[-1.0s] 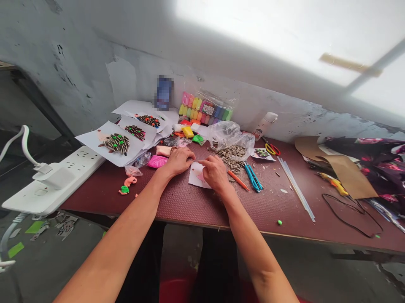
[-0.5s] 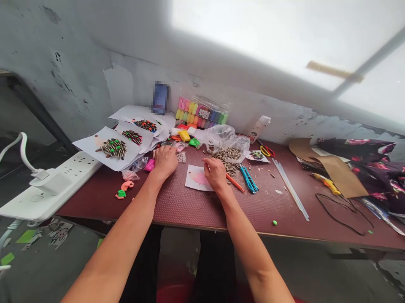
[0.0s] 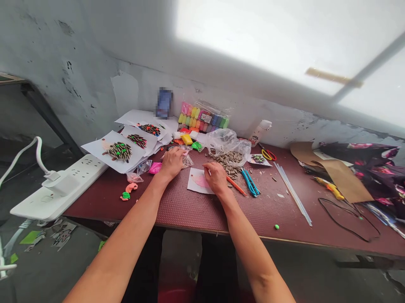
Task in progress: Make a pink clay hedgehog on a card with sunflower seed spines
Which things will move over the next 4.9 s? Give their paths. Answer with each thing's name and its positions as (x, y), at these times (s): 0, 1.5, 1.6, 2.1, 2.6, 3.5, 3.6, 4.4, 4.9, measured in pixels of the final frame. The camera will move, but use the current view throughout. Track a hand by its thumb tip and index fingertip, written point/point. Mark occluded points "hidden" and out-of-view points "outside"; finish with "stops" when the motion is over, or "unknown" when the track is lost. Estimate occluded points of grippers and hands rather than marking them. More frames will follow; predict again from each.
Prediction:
small clear bag of black clay: (185, 159) (183, 150) (184, 152) (183, 170) (183, 166) (187, 159) stops
left hand: (180, 155)/(186, 153) (180, 150)/(187, 146) (181, 150)/(186, 144) (193, 164)/(195, 164) (190, 158)/(194, 158) (189, 150)/(190, 151) (189, 149)/(190, 151) (192, 160)/(190, 154) (188, 162)/(192, 154)
right hand: (205, 167)/(201, 166) (204, 170)/(200, 169) (202, 169)/(197, 167) (214, 167)/(210, 168) (206, 170)/(204, 172) (193, 154)/(192, 162) (194, 155)/(193, 164) (196, 159)/(197, 162) (195, 158)/(198, 161)

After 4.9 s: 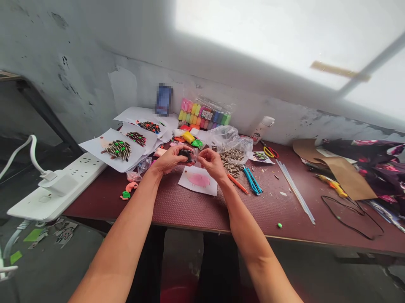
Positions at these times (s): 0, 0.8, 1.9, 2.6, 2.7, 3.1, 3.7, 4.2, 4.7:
right hand: (196, 156)/(199, 159) (192, 163)/(194, 162) (195, 158)/(195, 160) (192, 164)/(195, 163) (193, 164)/(196, 162) (198, 153)/(200, 162) (198, 155)/(202, 163) (195, 158)/(195, 159) (195, 160)/(194, 161)

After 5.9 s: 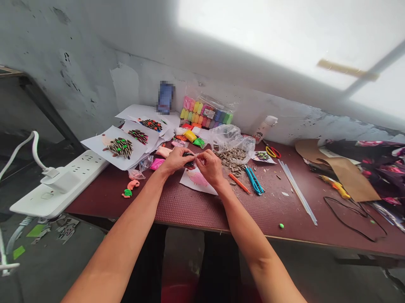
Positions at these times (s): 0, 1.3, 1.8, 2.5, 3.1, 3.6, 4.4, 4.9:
small clear bag of black clay: (189, 161) (180, 147) (182, 148) (186, 150) (190, 155) (188, 157) (174, 146) (174, 146)
left hand: (200, 158)/(196, 158) (178, 148)/(183, 144) (182, 152)/(184, 147) (183, 147)/(185, 140) (196, 148)/(192, 147) (194, 145)/(188, 152) (187, 151)/(192, 151) (188, 157)/(192, 158)
right hand: (196, 159)/(195, 160) (204, 157)/(199, 156) (199, 155)/(199, 156) (198, 156)/(199, 156) (197, 152)/(200, 155) (198, 152)/(198, 157) (201, 159)/(200, 160) (201, 166)/(201, 169)

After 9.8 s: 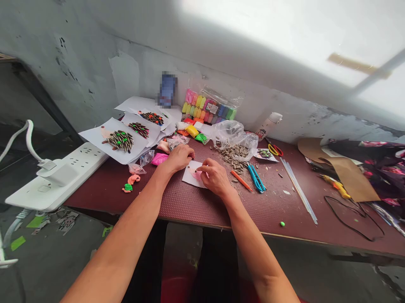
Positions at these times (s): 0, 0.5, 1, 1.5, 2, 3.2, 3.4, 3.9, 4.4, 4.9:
right hand: (202, 171)/(195, 171) (202, 171)/(197, 171) (201, 168)/(196, 169) (205, 174)/(195, 173) (204, 174)/(194, 172) (217, 168)/(208, 162) (222, 165)/(216, 163) (214, 167)/(211, 169) (226, 161)/(222, 161) (210, 146)/(209, 148)

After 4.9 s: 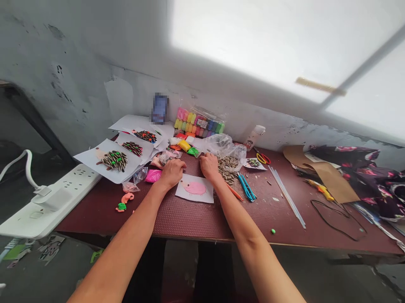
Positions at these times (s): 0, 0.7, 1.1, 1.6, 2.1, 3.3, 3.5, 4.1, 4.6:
sunflower seed: hidden (203, 168) (203, 175) (193, 180) (191, 181) (195, 173) (194, 172) (194, 174) (193, 179)
left hand: (181, 167)/(186, 169) (181, 167)/(187, 168) (184, 172)/(188, 173) (185, 174)/(187, 174) (185, 174)/(188, 174) (195, 174)/(195, 175) (196, 172)/(194, 174) (193, 170)/(193, 171) (186, 175)/(190, 176)
right hand: (201, 159)/(200, 161) (206, 168)/(202, 167) (207, 175)/(203, 175) (195, 179)/(192, 181) (195, 180)/(190, 181) (196, 173)/(194, 174) (196, 174)/(193, 172) (195, 173)/(192, 174) (195, 179)/(193, 181)

